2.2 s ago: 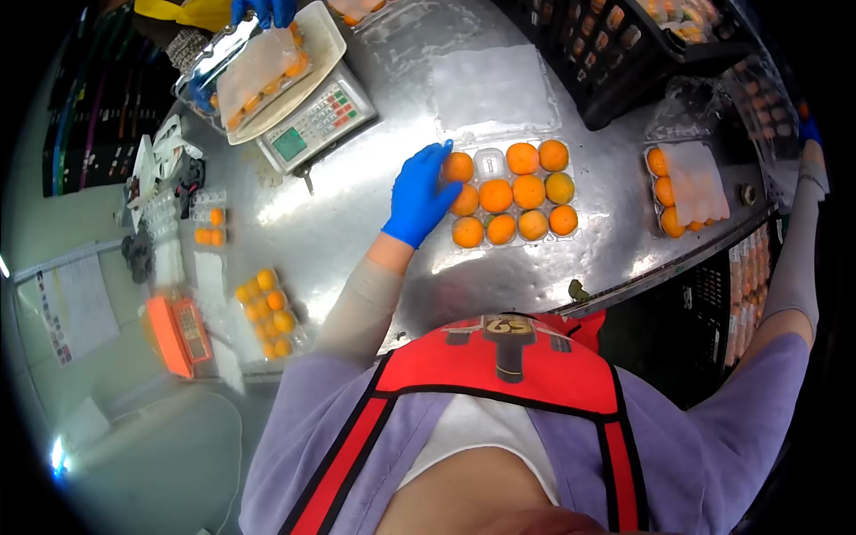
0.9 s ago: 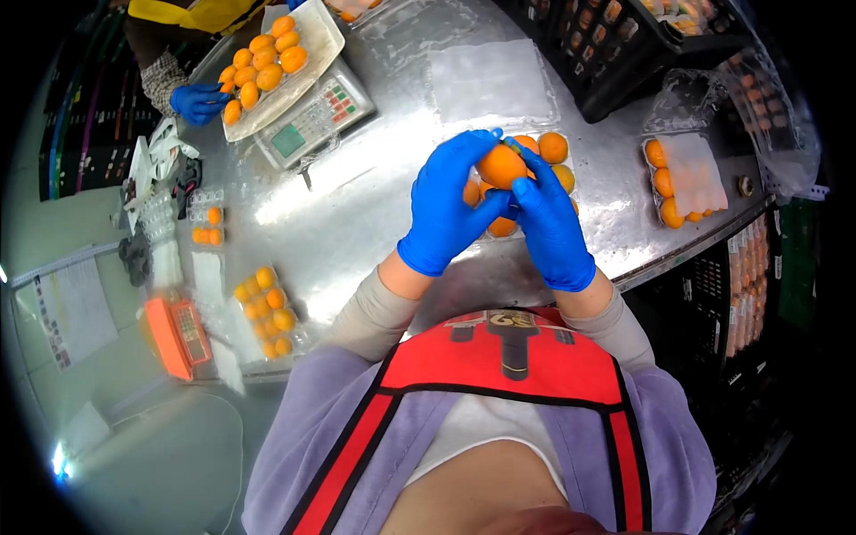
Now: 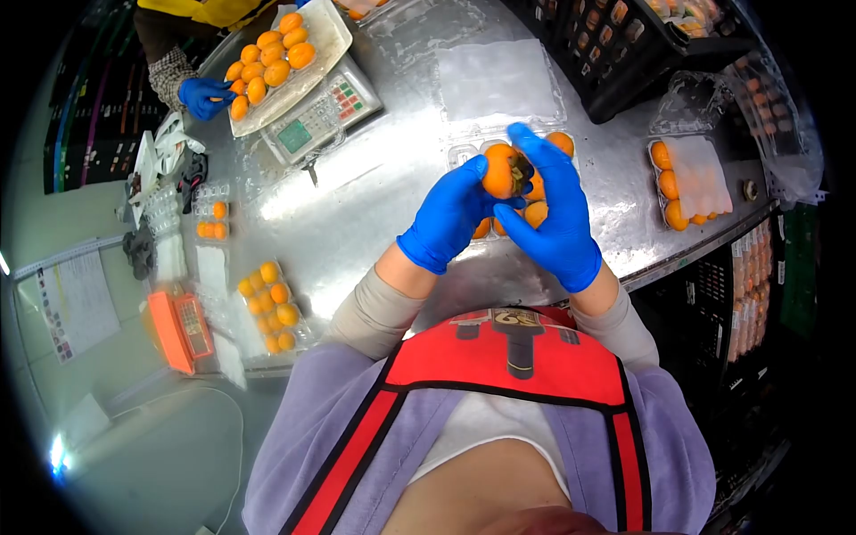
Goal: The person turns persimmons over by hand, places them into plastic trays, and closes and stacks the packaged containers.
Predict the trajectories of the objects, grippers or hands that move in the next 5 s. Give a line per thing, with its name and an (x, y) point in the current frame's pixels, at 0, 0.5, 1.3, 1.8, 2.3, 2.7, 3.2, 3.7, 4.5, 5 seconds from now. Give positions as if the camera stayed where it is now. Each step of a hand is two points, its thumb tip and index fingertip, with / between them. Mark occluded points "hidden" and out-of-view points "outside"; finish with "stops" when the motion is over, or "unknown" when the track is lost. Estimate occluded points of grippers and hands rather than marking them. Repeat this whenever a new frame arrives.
orange persimmon: (506, 171) (515, 174) (522, 180) (515, 177) (524, 185) (491, 146) (515, 168) (540, 144) (512, 168) (479, 143)
left hand: (478, 158)/(519, 162) (513, 206)/(509, 143) (521, 209)/(519, 151) (521, 208)/(518, 146) (529, 205)/(528, 146) (456, 130)/(504, 135) (485, 149)/(526, 158) (519, 177)/(509, 124) (519, 192)/(511, 149) (482, 148)/(479, 139)
right hand: (511, 193)/(535, 131) (517, 191)/(526, 138) (527, 181)/(527, 142) (570, 155)/(538, 145) (534, 165)/(531, 140) (588, 148)/(574, 138) (503, 196)/(523, 125) (565, 145)/(528, 137) (593, 138)/(596, 116) (587, 190)/(585, 172)

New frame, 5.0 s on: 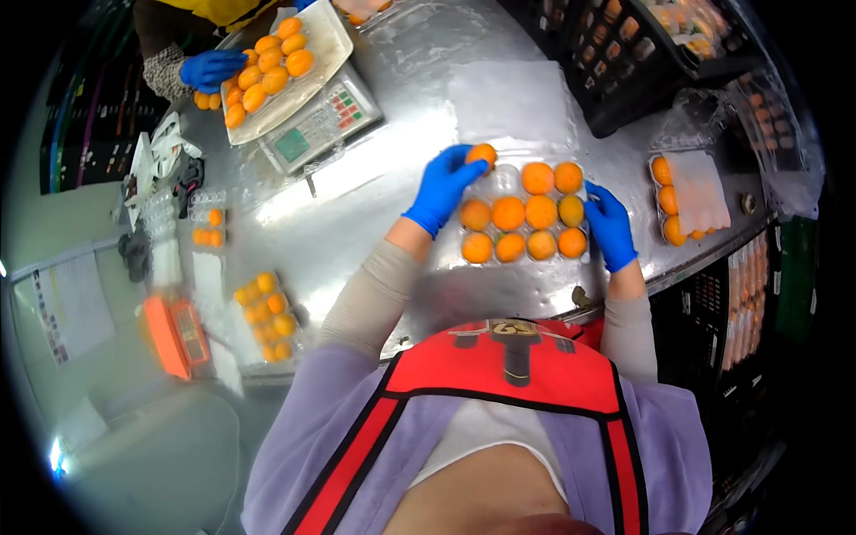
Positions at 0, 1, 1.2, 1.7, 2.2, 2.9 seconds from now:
orange persimmon: (480, 158) (440, 198) (442, 188) (436, 129) (414, 111) (411, 103)
clear clamshell of orange persimmons: (365, 9) (395, 18) (399, 20) (427, 34) (419, 36) (422, 45)
white foam sheet: (361, 5) (361, 5) (361, 5) (361, 5) (391, 14) (392, 20)
left hand: (483, 164)/(480, 153) (439, 209)/(441, 186) (443, 202)/(443, 177) (444, 145)/(426, 114) (429, 125)/(403, 95) (427, 112)/(395, 89)
right hand: (586, 205)/(585, 186) (435, 75)/(441, 59) (445, 96)/(464, 93) (469, 87)/(471, 72) (464, 40)/(463, 14) (452, 55)/(441, 35)

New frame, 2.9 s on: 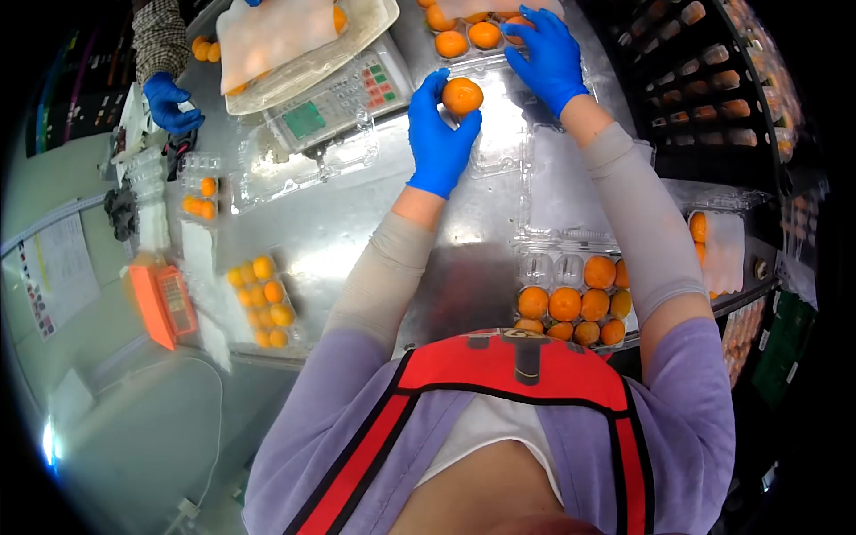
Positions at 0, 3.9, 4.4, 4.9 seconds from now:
left hand: (479, 111)/(444, 75) (473, 105)/(440, 62) outside outside
right hand: (516, 45)/(510, 21) outside (536, 31)/outside (545, 52)/(567, 3)

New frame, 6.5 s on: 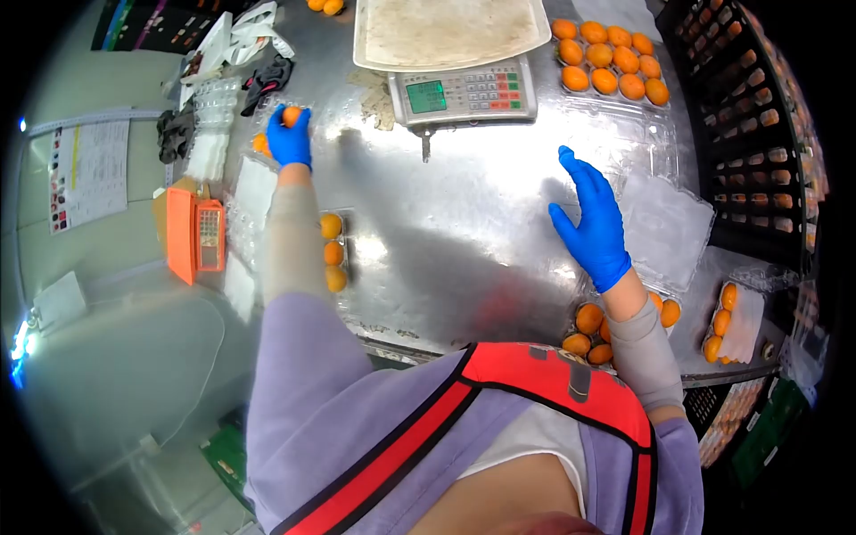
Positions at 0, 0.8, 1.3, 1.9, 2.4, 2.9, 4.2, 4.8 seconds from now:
yellow-green persimmon: (656, 340) (656, 340) (656, 340) (656, 340) (662, 346) (605, 336) (335, 339) (323, 389)
clear clamshell of yellowish persimmons: (329, 253) (329, 253) (329, 253) (329, 253) (329, 253) (329, 253) (329, 253) (317, 266)
left hand: (308, 110)/(286, 108) (303, 109)/(276, 104) (496, 200)/(500, 199) (618, 287)/(626, 271) (636, 325)/(649, 308) (605, 315)/(612, 290) (348, 299)/(325, 286) (362, 318)/(343, 311)
right hand: (560, 205)/(564, 157) (603, 190)/(624, 147) (706, 314)/(721, 299) (676, 353)/(687, 339) (651, 351)/(676, 331) (626, 353)/(655, 324) (627, 321)/(637, 288) (593, 338)/(598, 304)

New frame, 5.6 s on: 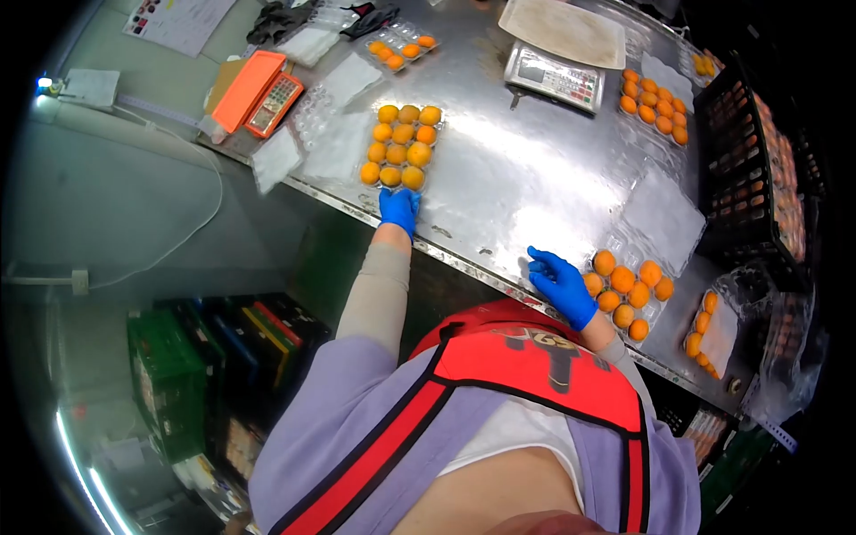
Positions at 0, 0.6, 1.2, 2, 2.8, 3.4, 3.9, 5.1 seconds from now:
yellow-green persimmon: (412, 177) (525, 239) (522, 238) hidden hidden hidden hidden hidden
clear clamshell of yellowish persimmons: (400, 146) (538, 196) (540, 197) (543, 196) (545, 178) stops
left hand: (408, 190)/(404, 186) (504, 246)/(493, 222) (480, 169)/(470, 165) (512, 244)/(508, 206) (506, 209)/(477, 176) (508, 216)/(516, 217) (513, 214)/(519, 214) (514, 206)/(519, 207)
right hand: (534, 277)/(530, 252) (523, 247)/(530, 228) (538, 256)/(536, 239) (586, 216)/(598, 195) (574, 215)/(566, 217) (563, 221)/(552, 227) (563, 222)/(556, 224) (563, 216)/(560, 219)

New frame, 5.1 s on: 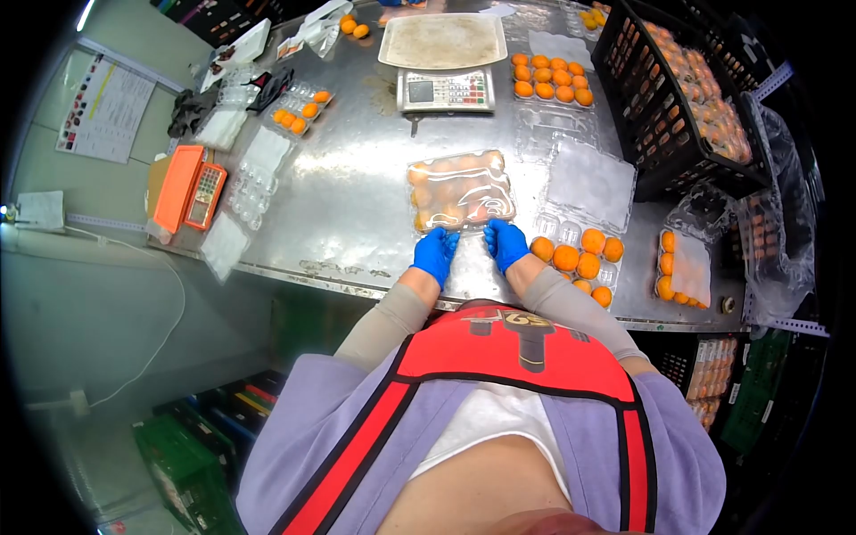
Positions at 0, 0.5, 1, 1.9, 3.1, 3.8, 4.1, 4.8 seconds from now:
clear clamshell of orange persimmons: (551, 79) (551, 79) (551, 79) (552, 79) (544, 37) (449, 38) stops
left hand: (440, 227)/(445, 226) (438, 230)/(446, 231) (431, 249)/(437, 254) (509, 83)/(511, 94) (509, 27)/(492, 24) (406, 33)/(397, 42) (365, 55)/(365, 66) (360, 141)/(363, 149)
right hand: (490, 219)/(487, 223) (493, 222)/(488, 226) (493, 239)/(482, 244) (599, 110)/(595, 115) (599, 39)/(591, 39) (502, 42)/(504, 48) (504, 69)/(488, 92) (516, 58)/(525, 41)

